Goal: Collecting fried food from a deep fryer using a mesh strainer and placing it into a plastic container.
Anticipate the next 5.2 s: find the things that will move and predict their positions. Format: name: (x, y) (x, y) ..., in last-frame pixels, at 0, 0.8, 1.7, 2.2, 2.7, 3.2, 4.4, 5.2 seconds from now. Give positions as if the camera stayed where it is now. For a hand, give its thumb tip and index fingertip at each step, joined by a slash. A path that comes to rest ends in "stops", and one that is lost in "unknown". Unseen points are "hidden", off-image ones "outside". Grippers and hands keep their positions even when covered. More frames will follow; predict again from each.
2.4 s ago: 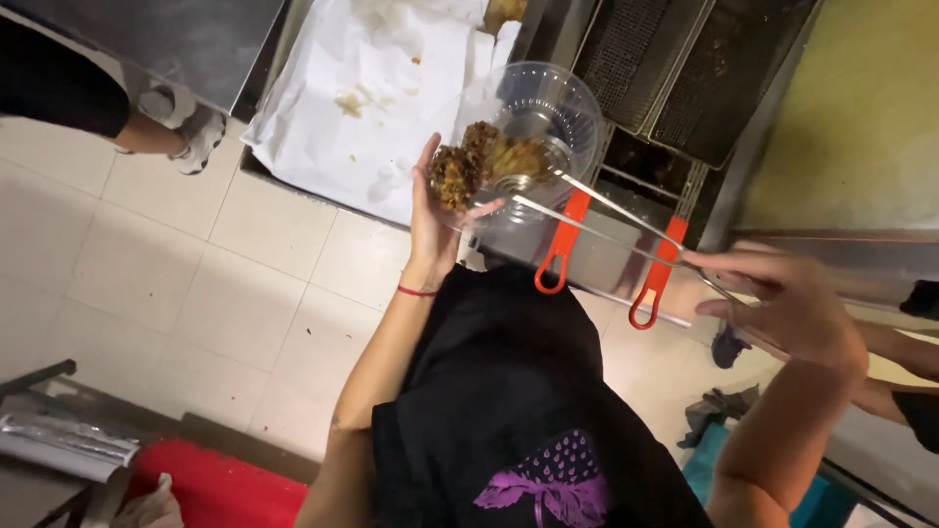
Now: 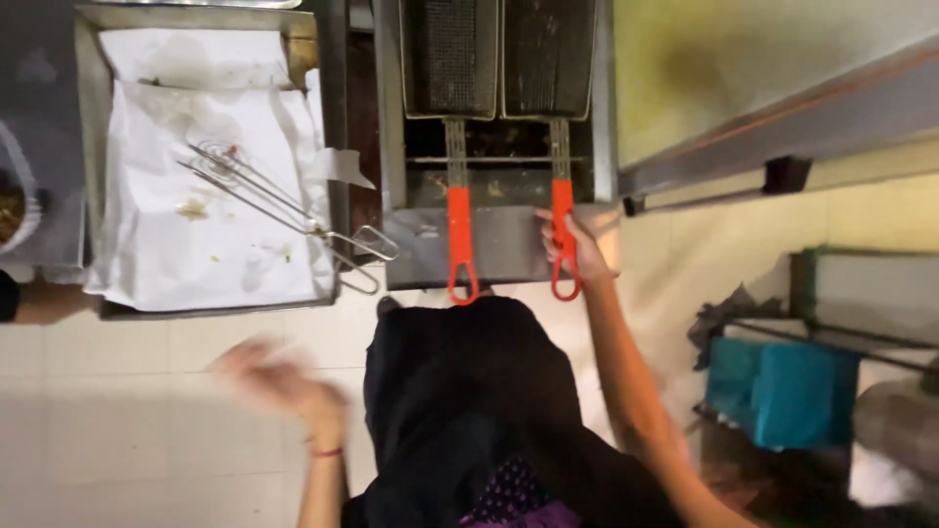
mesh fryer basket with orange handle: (450, 66) (450, 66) (450, 66) (450, 66) (450, 66) (455, 19) (257, 517) outside
mesh fryer basket with orange handle: (547, 66) (548, 63) (465, 8) outside outside (555, 15) hidden hidden
left hand: (228, 408)/(222, 394) (511, 317)/(505, 275) (455, 338)/(476, 308) (466, 330)/(481, 291) (566, 273)/(540, 252) (473, 260)/(454, 251) outside outside
right hand: (566, 216)/(540, 213) (482, 217)/(498, 188) (419, 245)/(430, 182) (433, 241)/(451, 182) (526, 194)/(557, 144) (549, 213)/(561, 185) outside outside

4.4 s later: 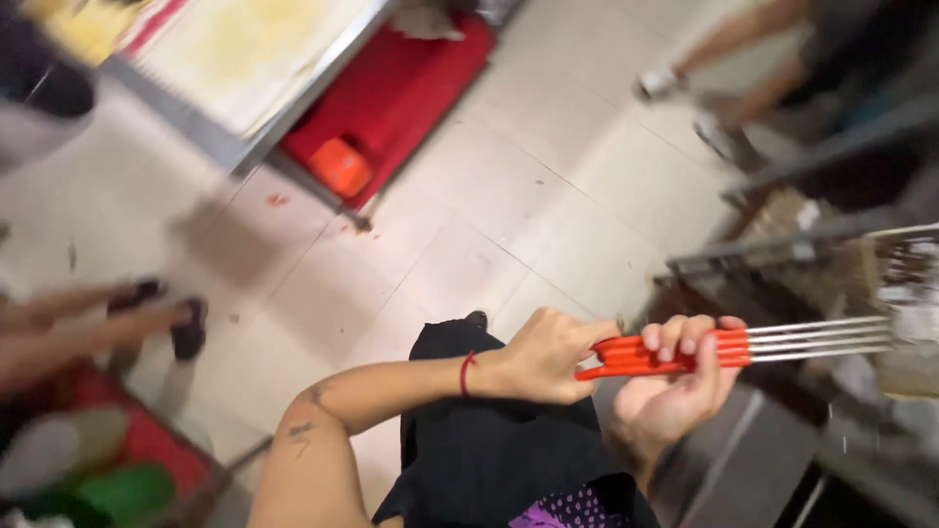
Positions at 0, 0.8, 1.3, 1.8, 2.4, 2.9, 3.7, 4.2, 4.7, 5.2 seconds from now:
mesh fryer basket with orange handle: (902, 315) (350, 309) (157, 285) outside outside outside outside outside outside outside
left hand: (588, 376)/(605, 354) (405, 458)/(380, 443) (220, 400)/(203, 410) (6, 206)/outside outside outside outside outside outside outside
right hand: (706, 340)/(723, 327) (357, 412)/(370, 410) (160, 383)/(161, 377) outside outside outside outside outside outside outside

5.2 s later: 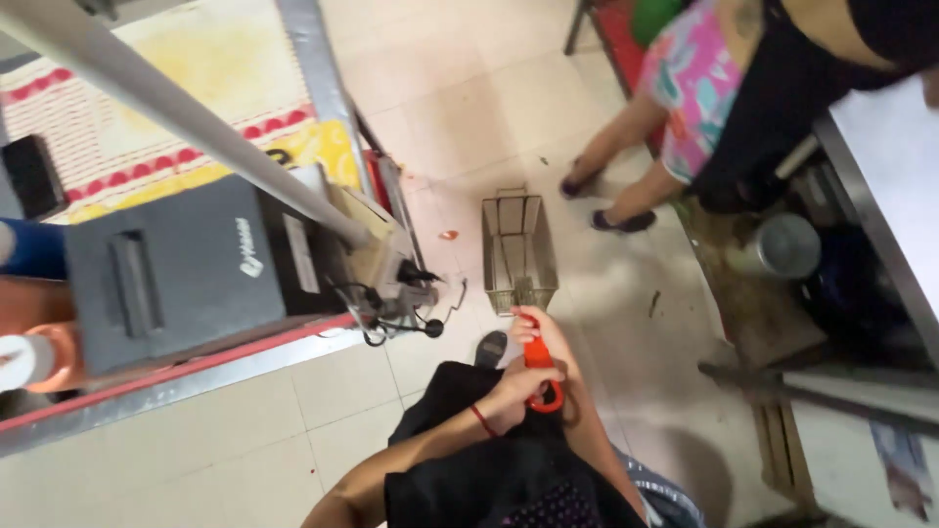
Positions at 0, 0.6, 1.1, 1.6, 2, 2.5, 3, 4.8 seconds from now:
mesh fryer basket with orange handle: (519, 254) (499, 115) outside outside outside outside outside hidden
left hand: (561, 376)/(551, 372) (576, 185)/(569, 185) outside outside outside outside outside outside
right hand: (518, 308)/(513, 311) (511, 161)/(519, 172) (471, 11)/(480, 12) outside outside outside outside outside

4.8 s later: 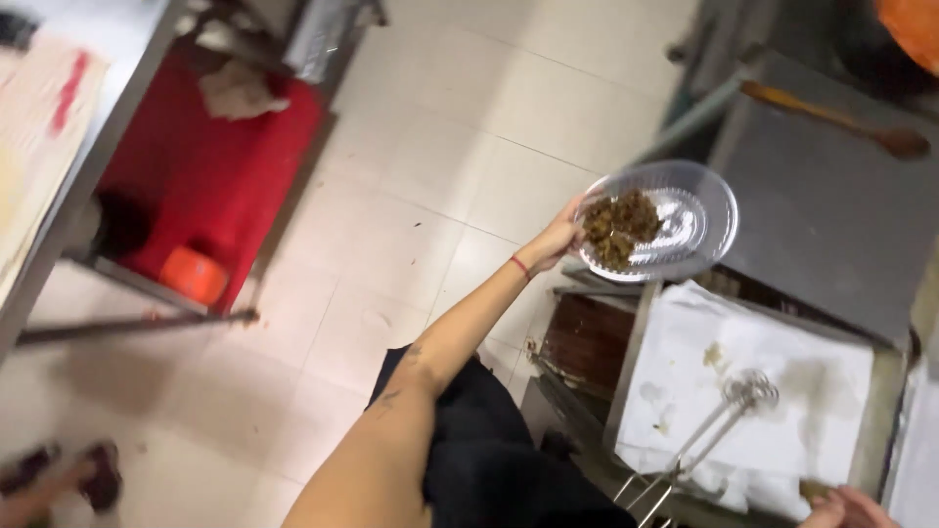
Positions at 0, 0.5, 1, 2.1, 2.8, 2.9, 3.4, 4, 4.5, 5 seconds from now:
clear plastic container with fritters: (657, 221) (216, 508) outside outside (74, 495) (49, 508) outside outside outside outside
orange-lidded container: (194, 274) (194, 274) (194, 274) (194, 274) (215, 288) (229, 305) (146, 427) outside outside outside
left hand: (578, 244)/(601, 187) (271, 488)/(247, 423) outside outside (129, 519)/(109, 522) outside outside outside outside outside
right hand: (834, 510)/(834, 489) (485, 408)/(475, 384) outside/(103, 513) (226, 368)/(231, 369) (230, 299)/(240, 294) (231, 310)/(242, 304) (156, 421)/(177, 418) outside outside outside

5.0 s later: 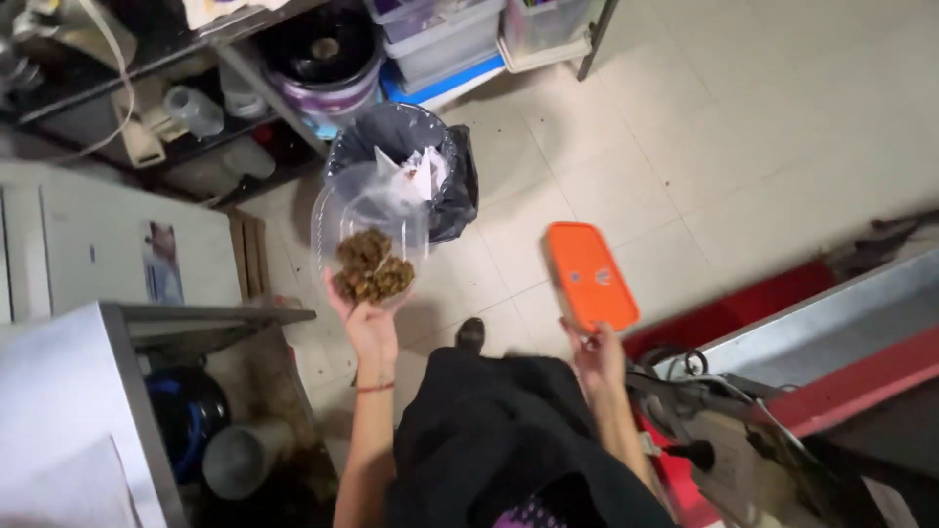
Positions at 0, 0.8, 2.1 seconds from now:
clear plastic container with fritters: (371, 235) outside outside
orange-lidded container: (590, 277) outside outside
left hand: (381, 305)/(324, 269) outside outside
right hand: (591, 314)/(591, 315) (746, 41)/(750, 59) outside

